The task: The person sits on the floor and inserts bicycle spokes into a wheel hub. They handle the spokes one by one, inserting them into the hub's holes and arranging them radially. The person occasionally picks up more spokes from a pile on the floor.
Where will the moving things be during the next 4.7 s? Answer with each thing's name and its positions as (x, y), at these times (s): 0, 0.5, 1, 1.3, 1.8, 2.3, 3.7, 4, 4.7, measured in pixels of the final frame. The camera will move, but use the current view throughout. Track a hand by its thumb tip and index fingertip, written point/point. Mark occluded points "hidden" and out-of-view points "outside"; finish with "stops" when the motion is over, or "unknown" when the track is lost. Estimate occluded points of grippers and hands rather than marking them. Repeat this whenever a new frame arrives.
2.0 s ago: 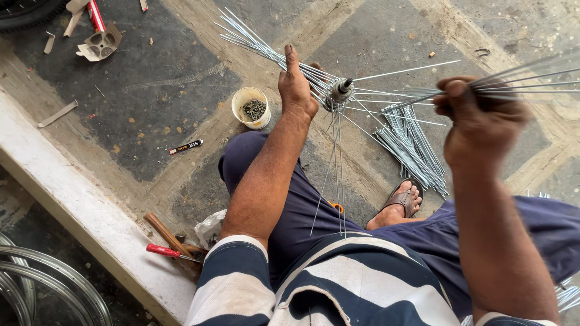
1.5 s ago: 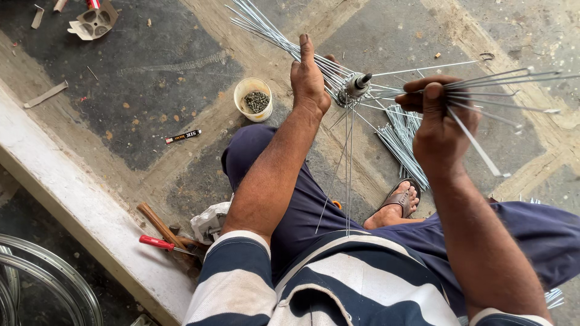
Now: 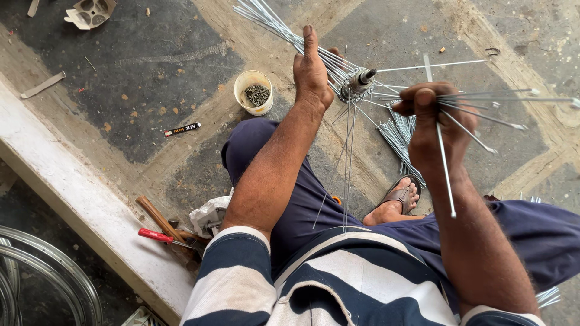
wheel hub threaded with spokes: (358, 83) (361, 83) (360, 85) (360, 85) (357, 76) (414, 122) hidden hidden outside
small bunch of steel spokes: (446, 102) (452, 120) (418, 110) (405, 116) (491, 131) (563, 211) hidden hidden hidden
left hand: (304, 32)/(318, 38) (308, 31)/(320, 44) (307, 33)/(319, 41) (308, 34)/(320, 41) (301, 26)/(309, 29) (407, 30)/(402, 34) (380, 149)/(379, 141) (364, 148)/(363, 141) (359, 151)/(356, 146)
right hand: (427, 93)/(412, 99) (430, 107)/(413, 108) (393, 100)/(386, 101) (385, 97)/(385, 98) (475, 113)/(471, 104) (568, 152)/(542, 141) unknown

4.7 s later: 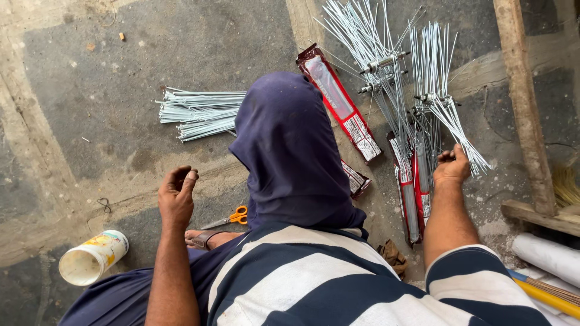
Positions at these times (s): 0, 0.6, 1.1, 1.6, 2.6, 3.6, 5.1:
small bunch of steel spokes: hidden hidden (343, 121) (331, 103) hidden hidden (190, 131)
left hand: (192, 173)/(189, 167) (193, 170)/(190, 165) (187, 174)/(184, 169) (189, 173)/(186, 169) outside (267, 210)/(260, 207) outside
right hand: (460, 141)/(458, 149) (400, 177)/(401, 181) (324, 125)/(325, 127) (314, 97)/(312, 105) unknown

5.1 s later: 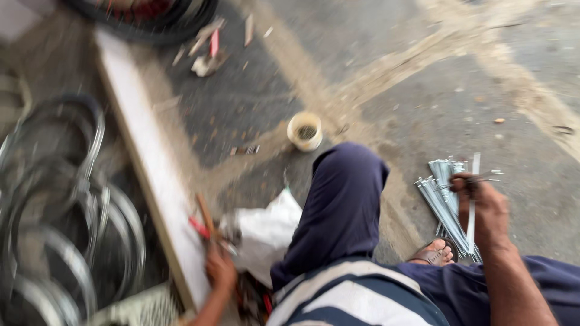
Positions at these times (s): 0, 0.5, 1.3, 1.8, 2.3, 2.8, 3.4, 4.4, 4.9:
small bunch of steel spokes: (475, 186) (557, 252) outside (574, 190) (465, 183) (433, 199) (491, 195) (470, 169) (487, 168)
metal bicycle wheel hub: (227, 241) (379, 121) (421, 145) (419, 143) (416, 142) (416, 134) (416, 135) (416, 141) (415, 143)
left hand: (227, 240)/(221, 239) (360, 103)/(377, 88) (429, 148)/(443, 137) (428, 146)/(441, 136) (425, 141)/(439, 133) (424, 132)/(438, 124) (422, 134)/(438, 126) (425, 140)/(438, 133) (424, 141)/(437, 135)
right hand: (459, 182)/(457, 179) (576, 249)/(554, 244) outside/(560, 194) (556, 173)/(533, 174) (451, 147)/(449, 151) (421, 181)/(419, 181) (476, 179)/(464, 180) (452, 153)/(447, 154) (474, 150)/(466, 145)

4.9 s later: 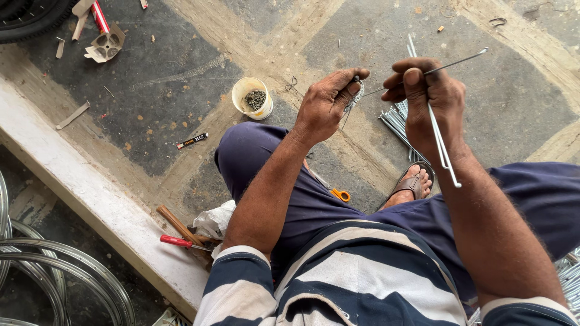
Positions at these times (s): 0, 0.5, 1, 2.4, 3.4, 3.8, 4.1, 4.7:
small bunch of steel spokes: (424, 80) (406, 98) (435, 66) (411, 73) (427, 63) hidden hidden hidden
metal bicycle wheel hub: (353, 91) (351, 91) (353, 92) (352, 93) (352, 93) (351, 91) (355, 84) (357, 69)
right hand: (407, 72)/(397, 70) (403, 77)/(393, 77) (404, 62)/(393, 70) (371, 85)/(377, 90) (386, 67)/(387, 56) (396, 82)/(397, 61) (430, 115)/(436, 113) (421, 147)/(421, 147)

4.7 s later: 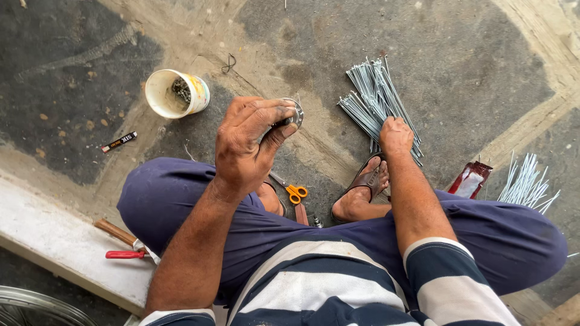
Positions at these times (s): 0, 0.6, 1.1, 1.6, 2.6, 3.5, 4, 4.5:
metal bicycle wheel hub: (290, 114) (285, 118) (277, 127) (272, 127) (271, 131) (280, 120) (275, 133) (271, 133)
small bunch of steel spokes: hidden hidden hidden (363, 72) (367, 89) (419, 94) (416, 123) (410, 128)
left hand: (296, 128)/(293, 113) (292, 125)/(284, 110) (286, 128)/(279, 113) (279, 130)/(270, 114) (283, 125)/(273, 110) (290, 114)/(279, 101) (296, 125)/(280, 119) (296, 124)/(278, 121)
right hand: (390, 126)/(391, 125) (390, 108)/(389, 105) (336, 101)/(333, 100) (353, 86)/(351, 93) (351, 101)/(346, 103) (376, 114)/(371, 104) (371, 133)/(370, 128) (370, 133)/(368, 125)

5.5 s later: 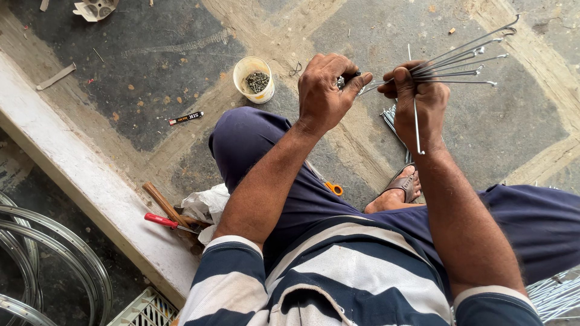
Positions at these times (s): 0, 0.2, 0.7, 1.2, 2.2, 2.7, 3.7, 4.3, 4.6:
small bunch of steel spokes: (428, 73) (418, 76) (435, 72) (424, 72) (416, 91) (457, 71) (405, 70) (375, 153) (402, 109)
right hand: (397, 70)/(394, 75) (389, 73)/(386, 77) (406, 66)/(400, 67) (392, 69)/(388, 71) (395, 87)/(390, 90) (433, 70)/(428, 65) (387, 71)/(386, 74) (369, 151)/(367, 154) (389, 117)/(384, 115)

